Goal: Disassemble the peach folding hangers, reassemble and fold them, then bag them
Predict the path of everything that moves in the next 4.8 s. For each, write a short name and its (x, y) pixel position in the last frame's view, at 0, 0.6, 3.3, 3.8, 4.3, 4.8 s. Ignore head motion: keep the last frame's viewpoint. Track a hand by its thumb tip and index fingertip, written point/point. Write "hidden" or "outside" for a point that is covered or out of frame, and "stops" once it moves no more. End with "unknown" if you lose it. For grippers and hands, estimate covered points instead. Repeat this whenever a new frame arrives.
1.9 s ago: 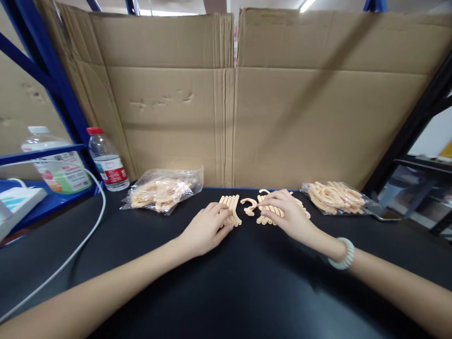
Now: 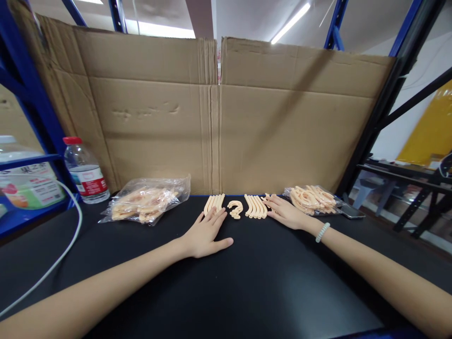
right hand: (267, 213)/(263, 203) (232, 217)/(230, 213) unknown

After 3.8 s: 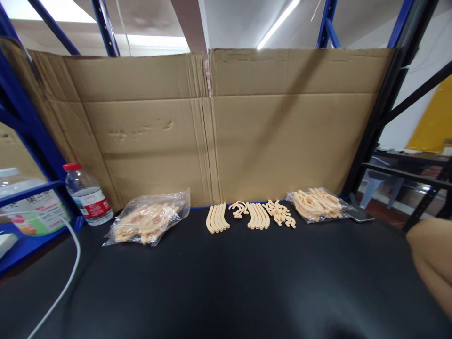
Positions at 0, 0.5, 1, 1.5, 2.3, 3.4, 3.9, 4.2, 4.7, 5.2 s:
peach hanger arm: (208, 220) (208, 220) (208, 220) (206, 219) (207, 221) (215, 241) (216, 246) (216, 246) (214, 240) (214, 235)
peach hanger hook: (242, 207) (242, 207) (241, 207) (241, 207) (243, 220) (250, 225) (247, 227) (247, 228) (250, 230) (244, 230)

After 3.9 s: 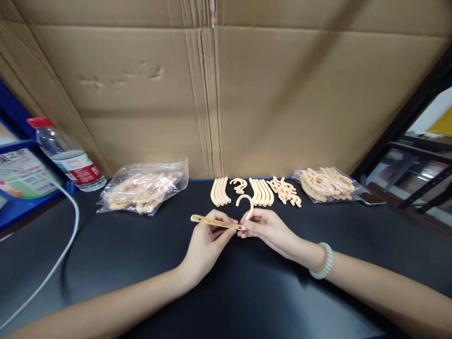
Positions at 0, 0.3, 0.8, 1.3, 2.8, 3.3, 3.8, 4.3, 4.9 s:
peach hanger arm: (215, 223) (215, 223) (213, 217) (213, 212) (207, 212) (204, 213) (208, 216) (211, 218) (214, 218)
peach hanger hook: (248, 202) (247, 204) (249, 204) (242, 203) (239, 199) (231, 198) (223, 209) (226, 216) (229, 219)
peach hanger arm: (254, 190) (254, 190) (254, 190) (254, 190) (251, 202) (246, 197) (242, 197) (254, 205) (248, 208)
left hand: (236, 227)/(228, 226) (238, 229)/(227, 228) (238, 228)/(226, 226) (238, 224)/(226, 219) (234, 221)/(219, 219) (231, 219)/(216, 217) (237, 227)/(220, 221) (239, 233)/(225, 226) (239, 235)/(227, 227)
right hand: (242, 224)/(242, 225) (241, 225)/(243, 227) (240, 224)/(243, 226) (248, 208)/(242, 205) (246, 223)/(239, 220) (250, 213)/(242, 208) (250, 213)/(250, 207) (243, 222)/(242, 221) (241, 227)/(241, 227)

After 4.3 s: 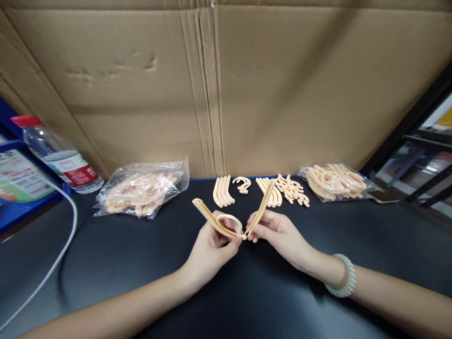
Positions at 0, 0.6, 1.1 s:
peach hanger hook: (232, 219) (234, 223) (247, 205)

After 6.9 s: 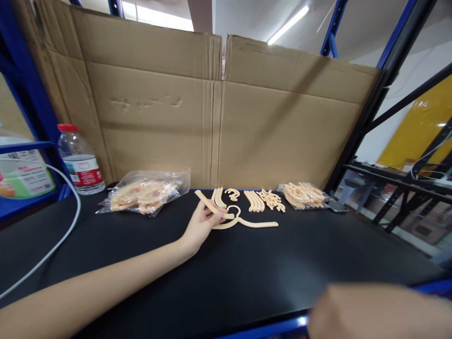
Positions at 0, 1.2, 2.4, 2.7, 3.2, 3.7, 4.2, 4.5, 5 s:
peach hanger arm: (210, 205) (215, 211) (218, 221) (219, 222) (217, 217) (214, 215) stops
peach hanger hook: hidden (251, 207) (249, 204) (251, 205) (251, 207) (229, 204) (235, 204) (236, 205) (232, 206)
left hand: (226, 212)/(217, 207) (235, 221)/(221, 211) (237, 226)/(230, 226) (239, 227)/(230, 228) (239, 225)/(226, 220) (240, 224)/(236, 224) stops
right hand: (297, 326)/(297, 325) (247, 205)/(245, 205) (243, 221)/(244, 223) (241, 222)/(244, 224) (241, 225)/(245, 227) (253, 204)/(250, 203) (256, 199)/(251, 204) (253, 210)/(247, 211) (259, 193)/(255, 195)

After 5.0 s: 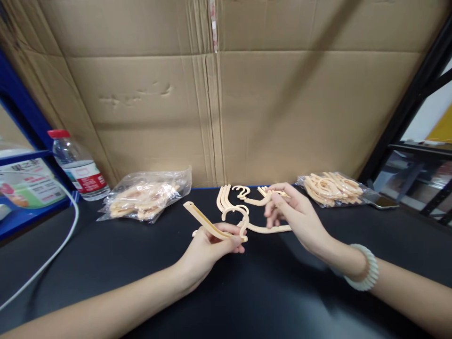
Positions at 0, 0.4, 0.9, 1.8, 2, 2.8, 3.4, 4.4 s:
peach hanger arm: (210, 226) (212, 226) (212, 227) (212, 230) (211, 228) (211, 229) (212, 224) (222, 238)
peach hanger hook: (236, 212) (233, 215) (232, 218) (231, 228) (231, 226) (232, 222) (243, 209) (241, 211)
peach hanger arm: (261, 202) (246, 203) (259, 208) (259, 216) (264, 225) (257, 224) (263, 218) (271, 237)
left hand: (246, 240)/(244, 237) (246, 241)/(242, 241) (246, 242)/(242, 240) (246, 249)/(243, 245) (246, 247)/(242, 245) (245, 244)/(240, 242) (242, 235)/(236, 233) (212, 241)/(211, 241)
right hand: (271, 194)/(266, 195) (259, 215)/(255, 213) (249, 237)/(249, 232) (247, 246)/(247, 241) (247, 247)/(246, 240) (248, 247)/(247, 244) (247, 239)/(252, 231) (288, 236)/(288, 237)

